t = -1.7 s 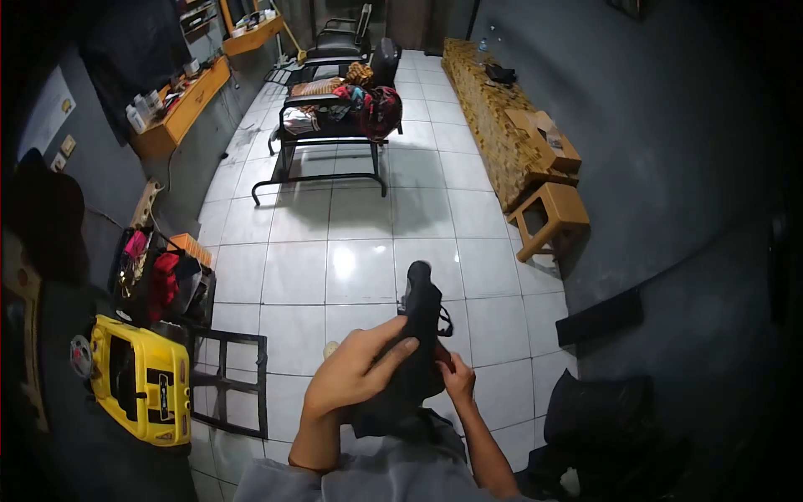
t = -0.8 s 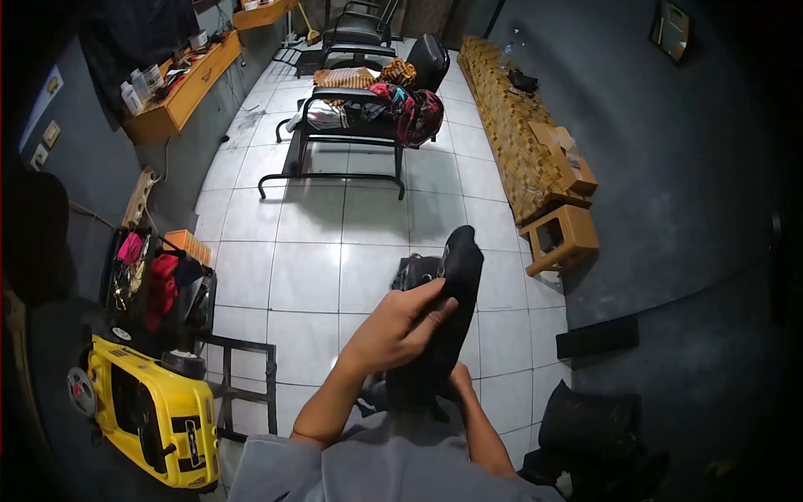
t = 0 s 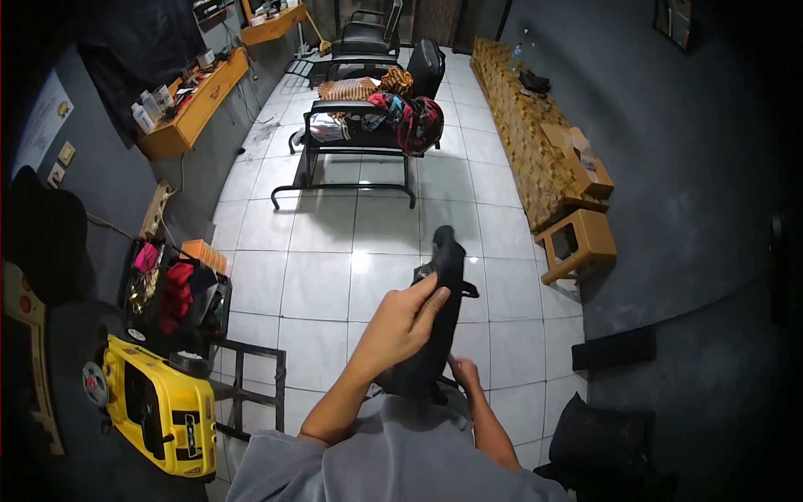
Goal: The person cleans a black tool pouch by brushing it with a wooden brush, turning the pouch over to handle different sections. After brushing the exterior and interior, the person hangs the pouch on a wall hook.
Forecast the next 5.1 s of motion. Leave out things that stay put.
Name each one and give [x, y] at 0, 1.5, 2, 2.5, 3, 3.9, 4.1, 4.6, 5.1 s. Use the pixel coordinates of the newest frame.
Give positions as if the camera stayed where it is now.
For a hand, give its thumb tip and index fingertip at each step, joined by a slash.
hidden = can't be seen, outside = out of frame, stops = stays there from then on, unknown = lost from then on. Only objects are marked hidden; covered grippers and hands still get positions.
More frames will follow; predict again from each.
black fabric tool pouch with straps: [437, 329] [433, 330] [423, 277] [447, 318] [445, 321] [444, 302] [433, 303] [433, 312] [434, 272]
wooden brush: hidden [438, 328] [469, 288] hidden hidden hidden hidden [502, 244] [409, 351]
left hand: [447, 292]/[439, 296] [444, 266]/[444, 250] [469, 286]/[458, 244] [457, 278]/[449, 237] [465, 272]/[451, 233] [456, 255]/[448, 215] [442, 247]/[436, 210] [474, 266]/[482, 226] [439, 257]/[439, 193]
right hand: [448, 357]/[454, 369] [440, 336]/[439, 347] [478, 317]/[459, 342] [447, 367]/[451, 369] [452, 324]/[446, 333] [436, 348]/[442, 349] [444, 370]/[452, 379] [472, 277]/[475, 266] [431, 360]/[433, 349]

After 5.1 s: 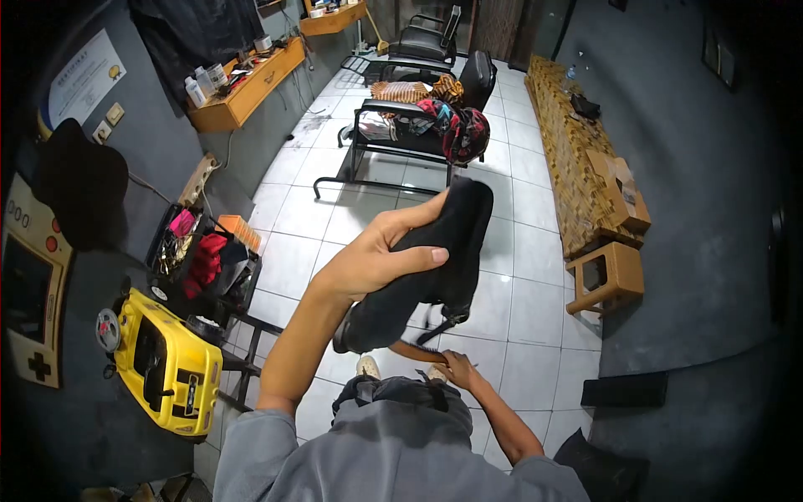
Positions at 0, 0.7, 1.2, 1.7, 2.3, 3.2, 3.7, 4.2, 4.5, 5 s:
black fabric tool pouch with straps: [442, 271] [421, 279] [455, 268] [419, 247] [397, 258] [384, 238] [413, 255] [423, 253] [447, 249] [435, 249]
wooden brush: [419, 354] [406, 355] [403, 318] [412, 326] [393, 351] [403, 349] [396, 323] [421, 315] [406, 292] [432, 306]
left hand: [447, 257]/[458, 198] [432, 208]/[455, 180] [471, 217]/[481, 193] [416, 177]/[430, 157] [379, 175]/[397, 152] [353, 166]/[366, 141] [400, 182]/[414, 156] [405, 185]/[408, 162] [434, 183]/[431, 154] [402, 182]/[397, 150]
right hand: [439, 367]/[443, 356] [424, 360]/[429, 350] [416, 316]/[427, 299] [428, 332]/[433, 318] [412, 353]/[417, 346] [423, 358]/[431, 353] [399, 325]/[404, 309] [430, 335]/[434, 332] [416, 313]/[399, 312] [444, 334]/[426, 341]

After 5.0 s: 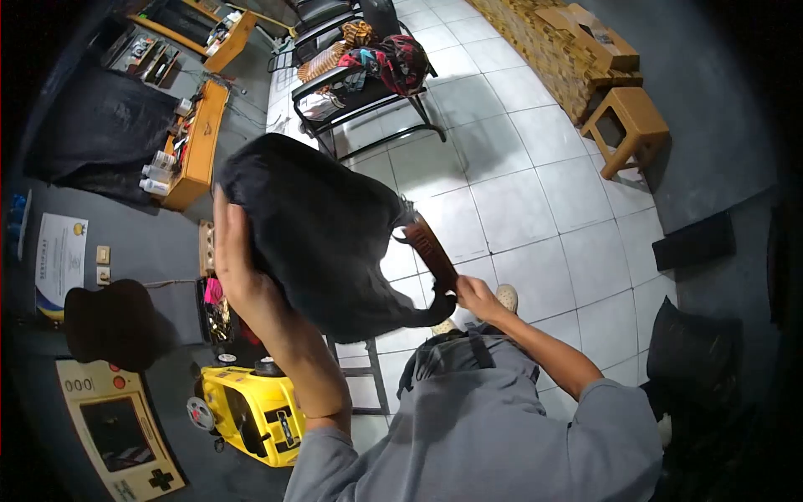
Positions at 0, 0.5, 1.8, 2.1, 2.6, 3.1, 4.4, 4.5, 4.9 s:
black fabric tool pouch with straps: [321, 238] [363, 243] [366, 251] [380, 258] [366, 269] [382, 277] [419, 282] [413, 287] [428, 317]
wooden brush: [433, 254] [423, 298] [395, 293] [403, 270] [418, 239] [404, 244] [466, 254] [465, 258] [438, 271]
left hand: [230, 214]/[225, 180] [261, 257]/[234, 200] [282, 241]/[248, 205] [319, 282]/[266, 225] [287, 251]/[258, 219] [325, 276]/[287, 222] [394, 274]/[391, 271] [394, 285]/[392, 284] [395, 307]/[401, 318]
right hand: [457, 278]/[446, 290] [451, 314]/[453, 313] [405, 292]/[404, 283] [404, 274]/[401, 265] [425, 273]/[425, 276] [403, 274]/[408, 251] [449, 280]/[443, 284] [445, 277]/[442, 278] [428, 309]/[428, 313]

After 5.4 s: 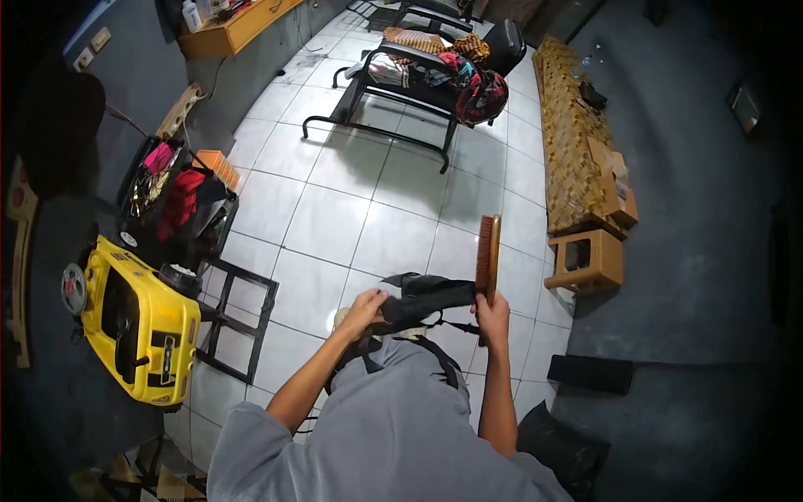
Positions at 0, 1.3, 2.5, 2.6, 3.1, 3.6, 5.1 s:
black fabric tool pouch with straps: [424, 299] [437, 297] [408, 284] [413, 273] [441, 299] [413, 287] [434, 271]
wooden brush: [488, 266] [530, 268] [435, 299] [418, 326] [528, 260] [439, 315] [449, 298]
left hand: [387, 295]/[388, 302] [405, 273]/[404, 265] [375, 322]/[375, 318] [372, 331]/[366, 332] [397, 268]/[403, 259] [376, 336]/[370, 325] [443, 306]/[464, 282]
right hand: [481, 293]/[478, 297] [501, 302]/[499, 299] [448, 334]/[450, 333] [438, 350]/[443, 349] [503, 289]/[498, 288] [446, 346]/[444, 350] [439, 310]/[433, 308]

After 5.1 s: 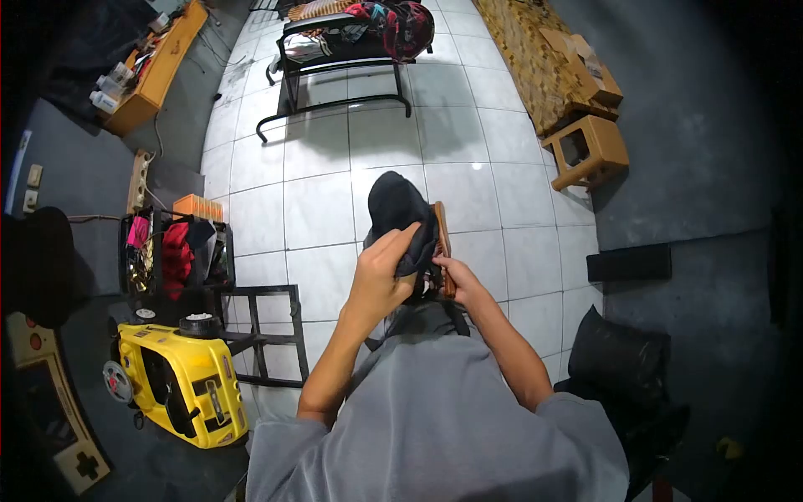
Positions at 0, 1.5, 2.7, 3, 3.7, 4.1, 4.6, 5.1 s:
black fabric tool pouch with straps: [404, 223] [402, 284] [432, 278] [432, 277] [415, 276] [407, 283] [442, 299] [543, 358]
wooden brush: [442, 241] [420, 229] [531, 234] [500, 225] [473, 223] [461, 226] [476, 249] [562, 321]
left hand: [410, 262]/[420, 228] [352, 274]/[360, 266] [406, 280]/[416, 279] [420, 292]/[439, 276] [399, 301]/[414, 279] [364, 273]/[371, 266] [437, 316]/[449, 285] [538, 361]/[542, 347]
right hand: [434, 257]/[429, 257] [433, 274]/[432, 280] [522, 255]/[513, 246] [489, 258]/[486, 246] [453, 249]/[456, 235] [450, 267]/[451, 258] [462, 311]/[466, 302] [549, 370]/[558, 362]

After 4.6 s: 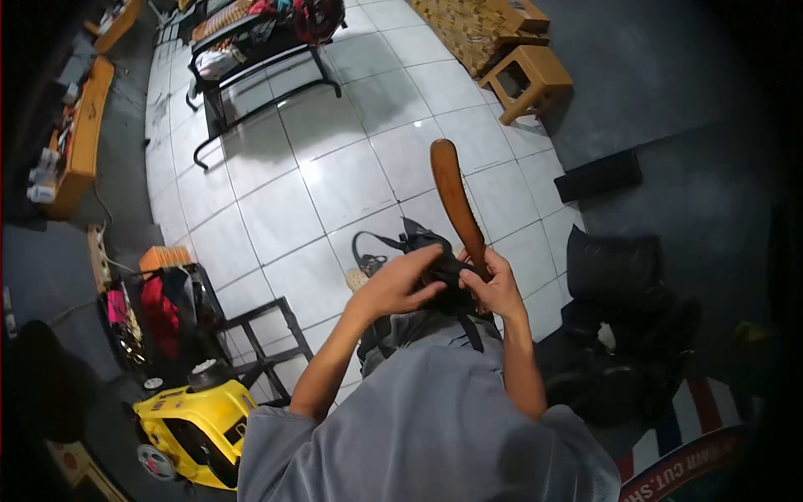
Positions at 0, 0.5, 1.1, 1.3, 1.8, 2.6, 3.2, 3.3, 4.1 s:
black fabric tool pouch with straps: [439, 266] [553, 292] [629, 279] [649, 273] [673, 244] [720, 260] [752, 251] [757, 241] [761, 213]
wooden brush: [458, 206] [560, 251] [640, 260] [656, 246] [682, 231] [733, 242] hidden hidden hidden
left hand: [441, 285]/[442, 250] [549, 296]/[548, 282] [626, 284]/[635, 268] [645, 283]/[655, 271] [676, 241]/[677, 242] [719, 247]/[724, 248] [766, 240]/[767, 241] unknown
right hand: [463, 272]/[464, 261] [562, 302]/[567, 292] [629, 293]/[630, 292] [647, 280]/[649, 279] [677, 246]/[675, 249] [727, 256]/[727, 256] [763, 246]/[766, 248] unknown

